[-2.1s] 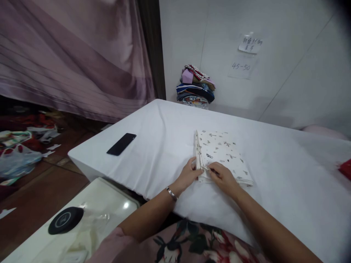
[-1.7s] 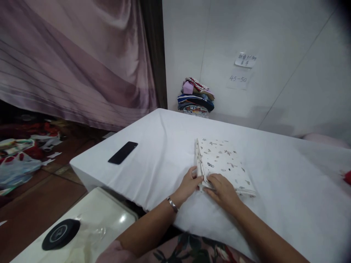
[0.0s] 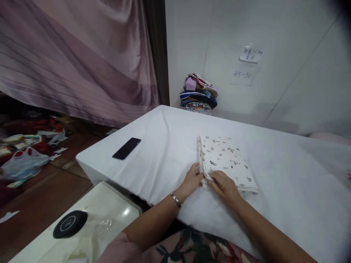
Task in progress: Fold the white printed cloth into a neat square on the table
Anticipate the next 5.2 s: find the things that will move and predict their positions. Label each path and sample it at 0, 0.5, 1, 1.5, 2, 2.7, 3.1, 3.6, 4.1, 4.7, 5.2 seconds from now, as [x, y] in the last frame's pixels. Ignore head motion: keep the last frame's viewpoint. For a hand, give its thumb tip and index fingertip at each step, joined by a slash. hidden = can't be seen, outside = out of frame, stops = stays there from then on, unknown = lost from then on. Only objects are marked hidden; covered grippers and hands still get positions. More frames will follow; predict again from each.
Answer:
white printed cloth: [225, 162] [225, 162] [224, 161] [224, 163] [221, 163] [219, 162] [219, 162] [223, 162] [251, 168] [253, 168] [253, 166]
left hand: [206, 174]/[203, 165] [204, 171]/[201, 165] [206, 174]/[200, 165] [207, 167]/[205, 159] [213, 161]/[210, 152] [213, 161]/[211, 151] [212, 160]/[210, 150] [204, 154]/[199, 145] [221, 163]/[220, 158] [222, 150]/[215, 152] [220, 151]/[214, 153]
right hand: [211, 181]/[207, 177] [209, 183]/[204, 178] [230, 167]/[228, 159] [237, 159]/[239, 152] [221, 151]/[223, 146] [201, 143]/[201, 137] [205, 142]/[206, 136] [234, 159]/[241, 153] [275, 157]/[279, 151] [287, 193]/[292, 188] [281, 195]/[290, 190]

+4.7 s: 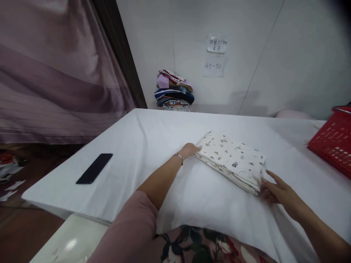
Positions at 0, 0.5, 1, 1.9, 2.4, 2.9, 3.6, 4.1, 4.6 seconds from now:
left hand: [202, 148]/[196, 151] [201, 149]/[196, 152] [212, 161]/[214, 158] [218, 161]/[218, 162] [218, 158]/[215, 161] [219, 165]/[222, 162] [218, 164]/[220, 165] [226, 167]/[228, 168] [227, 166]/[230, 166]
right hand: [262, 177]/[267, 170] [258, 181]/[265, 173] [246, 180]/[242, 173] [240, 178]/[238, 175] [242, 178]/[237, 177] [245, 176]/[240, 177] [248, 180]/[239, 172] [244, 182]/[239, 172] [244, 179]/[238, 172]

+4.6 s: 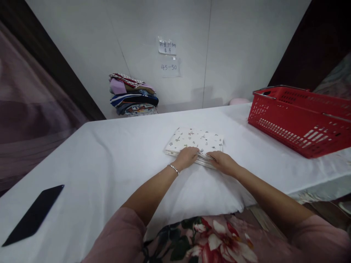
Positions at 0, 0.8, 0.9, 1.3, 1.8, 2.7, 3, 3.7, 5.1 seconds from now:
white printed cloth: [195, 145] [194, 144] [194, 145] [194, 144] [198, 148] [197, 146] [196, 145] [195, 146] [208, 159]
left hand: [197, 155]/[199, 154] [193, 156]/[197, 157] [193, 157]/[196, 158] [192, 159]/[196, 159] [189, 159]/[190, 158] [189, 159]/[190, 156] [188, 159]/[188, 158] [190, 153]/[192, 148] [193, 155]/[191, 157]
right hand: [211, 160]/[206, 157] [210, 161]/[208, 161] [211, 162]/[207, 162] [211, 165]/[206, 163] [213, 169]/[207, 166] [210, 166]/[207, 165] [200, 167]/[194, 157] [213, 135]/[213, 132] [215, 143]/[215, 144]

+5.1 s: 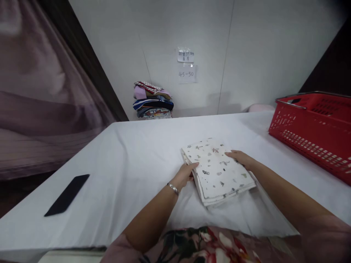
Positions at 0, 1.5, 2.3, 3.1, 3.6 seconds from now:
white printed cloth: [216, 170] [206, 170] [205, 169] [210, 163] [240, 137]
left hand: [199, 164]/[198, 165] [206, 157]/[201, 151] [205, 159]/[201, 151] [204, 165]/[201, 159] unknown
right hand: [225, 153]/[226, 154] [204, 162]/[207, 150] [203, 171]/[203, 156] [214, 159]/[210, 151] [252, 135]/[243, 127]

